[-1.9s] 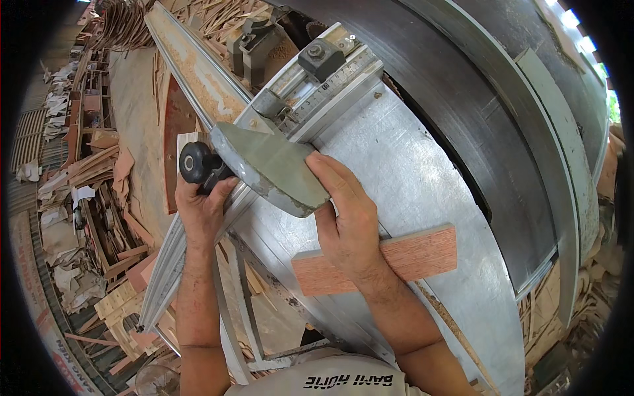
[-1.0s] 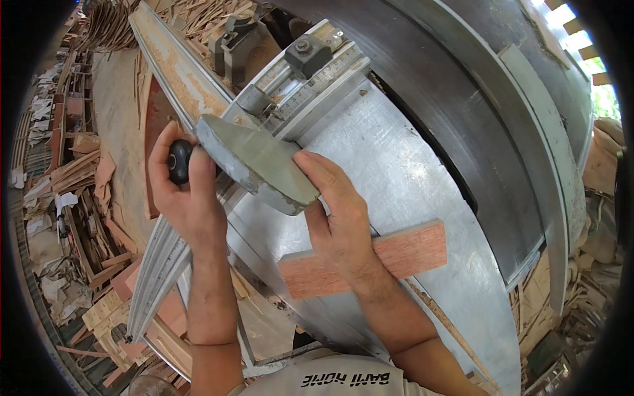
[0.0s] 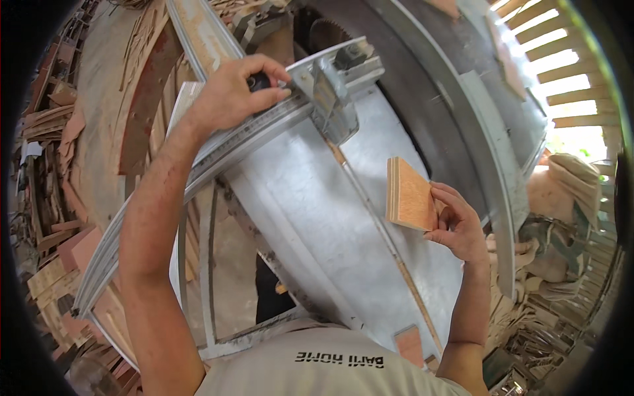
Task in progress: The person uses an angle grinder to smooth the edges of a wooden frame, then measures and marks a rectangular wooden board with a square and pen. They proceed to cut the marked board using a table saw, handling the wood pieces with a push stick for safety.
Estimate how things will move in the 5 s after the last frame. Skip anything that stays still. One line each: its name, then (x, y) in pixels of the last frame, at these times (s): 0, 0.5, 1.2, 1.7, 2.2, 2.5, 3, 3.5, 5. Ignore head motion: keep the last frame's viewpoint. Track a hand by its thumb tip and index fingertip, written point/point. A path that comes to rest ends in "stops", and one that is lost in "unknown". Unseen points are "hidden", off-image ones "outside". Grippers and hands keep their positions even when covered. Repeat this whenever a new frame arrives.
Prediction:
reddish plywood board: (412, 195) (397, 118) (386, 102) (417, 93) (416, 97) (414, 100) (396, 103) (390, 104) (371, 108)
gray fence stop with black knob: (315, 94) (326, 108) stops
sliding saw table with aluminum crosscut fence: (342, 188) (342, 188) (339, 189) (338, 214) (338, 214) (338, 214) (338, 214) (338, 214) (344, 196)
left hand: (281, 93)/(283, 73) (202, 123)/(200, 119) (199, 122)/(190, 121) (241, 258)/(244, 251) (327, 287)/(326, 282) (323, 275)/(320, 270) (315, 268)/(313, 264) (252, 298)/(256, 291) (200, 134)/(181, 140)
right hand: (424, 239)/(432, 191) (405, 136)/(406, 117) (347, 119)/(355, 138) (383, 128)/(391, 125) (387, 115)/(389, 130) (372, 123)/(377, 136) (363, 118)/(373, 147) (359, 122)/(370, 150) (352, 116)/(362, 141)

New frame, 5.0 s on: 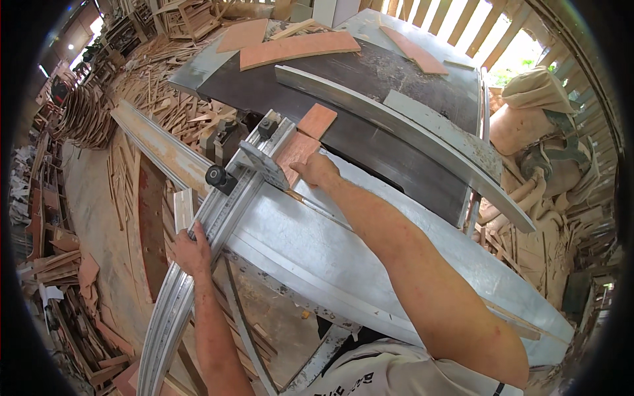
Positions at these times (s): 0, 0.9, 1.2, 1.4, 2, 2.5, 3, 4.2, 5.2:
reddish plywood board: (296, 154) (379, 256) stops
reddish plywood board: (460, 322) (460, 322) (453, 312) (462, 276) (413, 199) (387, 197) (357, 164) (299, 147) (274, 147)
sliding saw table with aluminum crosscut fence: (312, 223) (329, 228) (335, 236) (335, 226) (318, 224) (324, 227) (324, 225) (299, 230) (283, 201)
left hand: (197, 224)/(187, 235) (193, 223)/(178, 232) (197, 223)/(182, 232) (201, 225)/(188, 233) (204, 228)/(191, 237) (203, 226)/(189, 234) (203, 228)/(190, 235) (185, 226)/(175, 236) (182, 208)/(172, 216)
right hand: (291, 168)/(309, 181) (397, 300)/(407, 284) (458, 335)/(470, 309) (458, 308)/(471, 273) (425, 194)/(414, 177) (412, 163)/(387, 180) (369, 170)/(349, 146) (287, 168)/(296, 176) (273, 152)/(285, 164)

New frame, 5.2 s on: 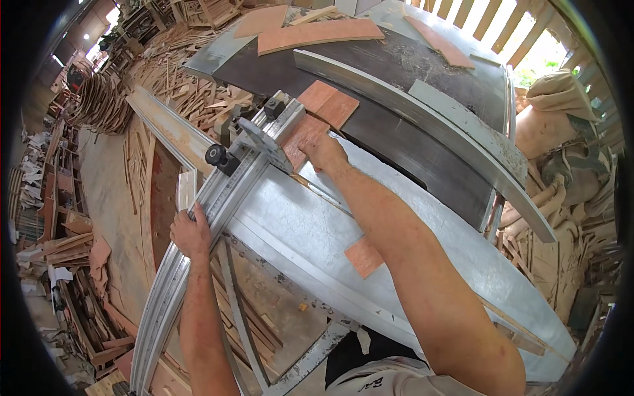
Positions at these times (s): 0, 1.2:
reddish plywood board: (303, 141) (409, 227)
sliding saw table with aluminum crosscut fence: (312, 203) (314, 265)
left hand: (198, 206)/(186, 214) (271, 286)/(263, 276)
right hand: (301, 146)/(314, 161) (401, 243)/(416, 232)

